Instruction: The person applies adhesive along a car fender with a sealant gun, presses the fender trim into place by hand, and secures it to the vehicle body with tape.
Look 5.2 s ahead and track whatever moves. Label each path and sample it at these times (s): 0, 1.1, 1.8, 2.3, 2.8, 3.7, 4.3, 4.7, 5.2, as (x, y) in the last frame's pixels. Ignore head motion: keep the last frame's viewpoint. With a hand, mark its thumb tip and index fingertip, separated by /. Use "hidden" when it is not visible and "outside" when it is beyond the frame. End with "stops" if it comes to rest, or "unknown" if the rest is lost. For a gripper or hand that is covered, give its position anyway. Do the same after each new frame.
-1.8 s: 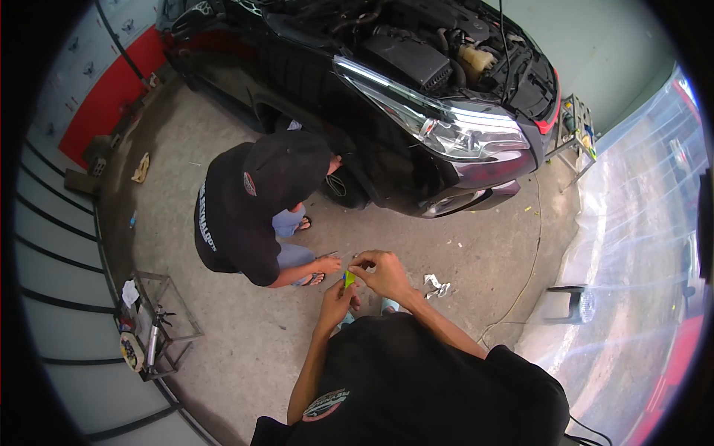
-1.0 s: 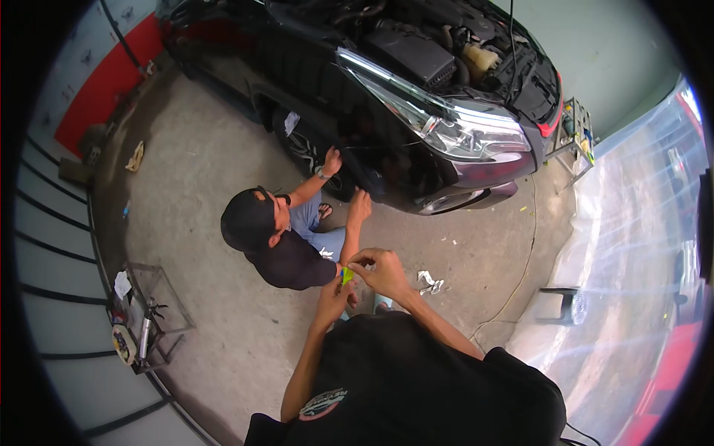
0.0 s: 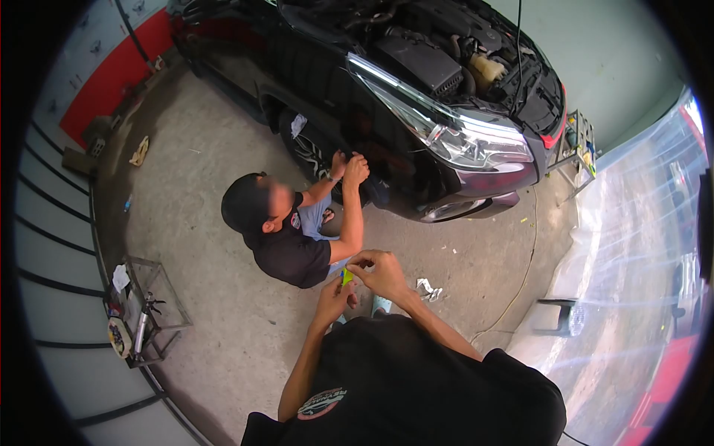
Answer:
roll of neon yellow-green tape: (347, 278) (346, 277) (346, 277) (348, 279) (348, 279) (348, 279) (356, 278) (358, 243) (359, 224)
right hand: (350, 269)/(352, 263) (352, 267)/(354, 261) (353, 268)/(354, 262) (356, 270)/(357, 264) (356, 270)/(357, 265) (354, 270)/(356, 265) (366, 253)/(370, 247) (378, 218)/(381, 211) (399, 191)/(402, 184)

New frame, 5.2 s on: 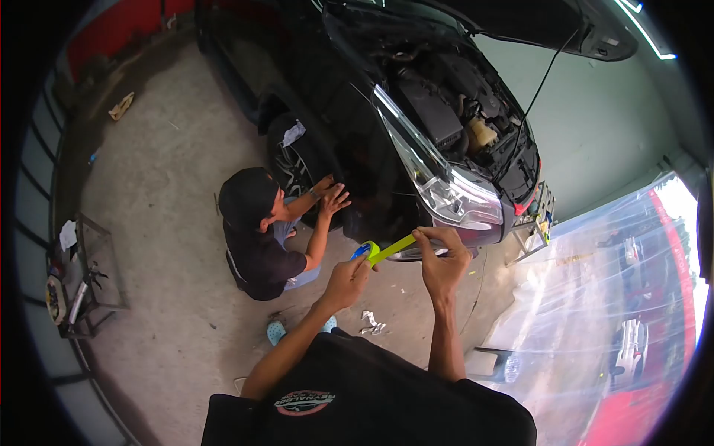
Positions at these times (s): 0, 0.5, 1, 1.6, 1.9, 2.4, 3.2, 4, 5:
roll of neon yellow-green tape: (367, 253) (363, 252) (328, 290) (362, 208) (350, 197) (342, 193) (324, 195) (328, 204) (333, 204)
strip of neon yellow-green tape: (396, 246) (398, 249) (446, 212) (393, 189) (376, 177) (372, 188) (347, 180) (351, 186) (353, 179)
left hand: (367, 265)/(374, 271) (364, 265)/(368, 275) (321, 274)/(333, 279) (370, 201)/(375, 199) (364, 189)/(361, 188) (351, 186)/(353, 187) (335, 185)/(338, 187) (342, 193)/(343, 197) (346, 186)/(348, 192)
right hand: (420, 233)/(424, 227) (422, 240)/(426, 232) (470, 208)/(473, 204) (412, 168)/(416, 165) (390, 159)/(391, 155) (374, 165)/(375, 160) (343, 159)/(342, 157) stops

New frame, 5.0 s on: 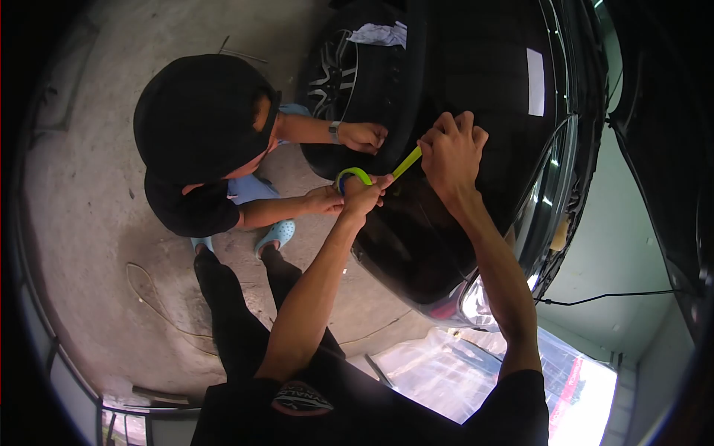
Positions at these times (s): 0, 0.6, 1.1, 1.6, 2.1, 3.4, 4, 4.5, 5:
roll of neon yellow-green tape: (354, 183) (343, 208) (303, 258) (214, 311) (209, 326) (167, 340) (175, 343) (181, 348) (186, 364)
strip of neon yellow-green tape: (406, 163) (406, 163) (398, 180) stops
left hand: (394, 175)/(387, 184) (367, 219)/(351, 206) (310, 268)/(304, 265) (223, 320)/(217, 312) (218, 335)/(217, 330) (170, 348)/(173, 344) (179, 352)/(183, 348) (184, 357)/(188, 353) (186, 361)/(188, 361)
right hand: (424, 144)/(427, 140) (416, 157)/(433, 111) (358, 269)/(360, 257) (289, 336)/(290, 332) (283, 329)/(279, 327) (246, 348)/(242, 339) (248, 357)/(243, 344) stops

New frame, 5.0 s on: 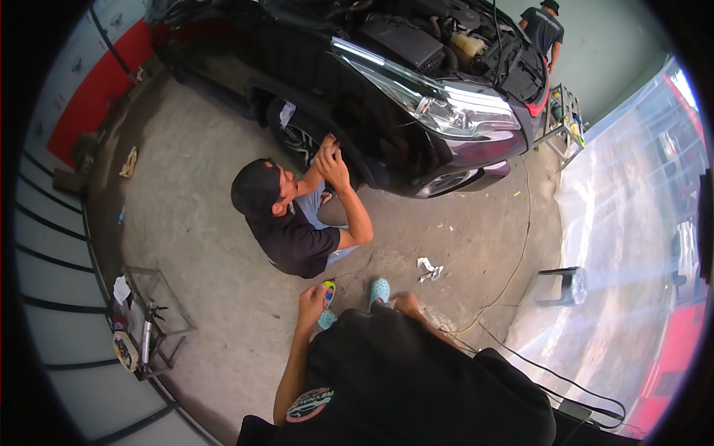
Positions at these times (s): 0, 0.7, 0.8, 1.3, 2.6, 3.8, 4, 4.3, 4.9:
roll of neon yellow-green tape: (328, 292) (341, 263) (338, 262) (325, 264) (317, 271) (331, 267) (339, 266) stops
left hand: (324, 286)/(330, 292) (343, 272)/(352, 256) (343, 274)/(351, 256) (340, 280)/(346, 268) (334, 282)/(339, 272) (343, 278)/(350, 271) (346, 277)/(354, 270) (345, 275)/(354, 270) (343, 272)/(354, 265)
right hand: (394, 304)/(389, 298) (360, 249)/(355, 240) (355, 260)/(352, 248) (344, 273)/(346, 267) (336, 275)/(337, 268) (345, 273)/(349, 268) (350, 272)/(354, 265) (350, 267)/(354, 256) (345, 264)/(347, 259)

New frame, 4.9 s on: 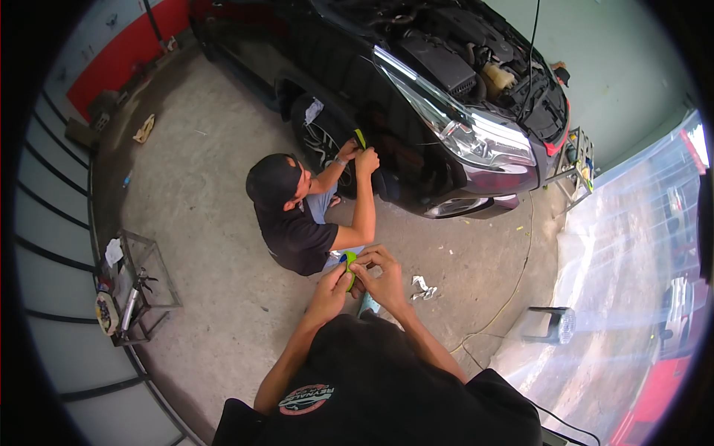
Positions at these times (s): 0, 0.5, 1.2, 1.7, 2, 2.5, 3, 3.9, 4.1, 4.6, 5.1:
roll of neon yellow-green tape: (348, 266) (360, 263) (365, 269) (363, 268) (355, 268) (340, 262) (369, 182) (367, 170) stops
strip of neon yellow-green tape: hidden hidden hidden hidden hidden (350, 227) (355, 148) (354, 144) (354, 143) (355, 144) (357, 150)
left hand: (351, 274)/(362, 269) (359, 275)/(365, 274) (361, 277)/(368, 280) (359, 280)/(367, 281) (353, 282)/(364, 282) (351, 256)/(348, 243) (364, 182)/(360, 177) (371, 170)/(363, 158) (371, 171)/(366, 158) (374, 172)/(366, 156) (369, 167)/(364, 162)
right hand: (354, 267)/(356, 262) (370, 258)/(375, 256) (377, 264)/(381, 261) (376, 256)/(380, 254) (368, 249)/(374, 244) (369, 197)/(373, 192) (355, 134)/(357, 130) (350, 130)/(343, 122) (352, 131)/(336, 116) (350, 135)/(334, 115) (365, 157)/(343, 133)

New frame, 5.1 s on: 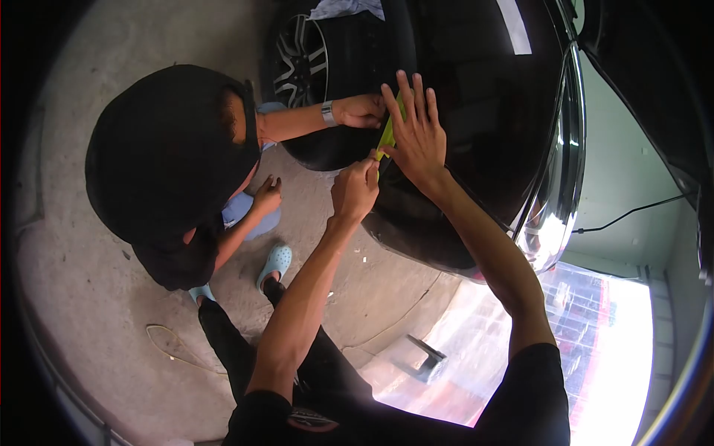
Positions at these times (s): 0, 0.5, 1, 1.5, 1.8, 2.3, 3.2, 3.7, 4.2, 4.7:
roll of neon yellow-green tape: (374, 163) (371, 189) (377, 190) (321, 315) (304, 336) (341, 265) (380, 220) (372, 203) (370, 171) (371, 173)
strip of neon yellow-green tape: (388, 135) (387, 137) (384, 140) (394, 130) (397, 122) stops
left hand: (375, 167)/(371, 150) (374, 150)/(378, 157) (369, 158)/(371, 166) (323, 287)/(322, 293) (311, 306)/(311, 311) (348, 259)/(354, 249) (387, 225)/(382, 201) (379, 209)/(381, 181) (371, 174)/(374, 150) (368, 170)/(373, 150)
right hand: (384, 148)/(386, 85) (378, 147)/(385, 86) (378, 152)/(381, 89) (388, 105)/(398, 45) (422, 56)/(442, 17) (351, 262)/(352, 257) (437, 121)/(442, 121) (415, 104)/(420, 99) (398, 87)/(402, 82) (386, 90)/(408, 37)

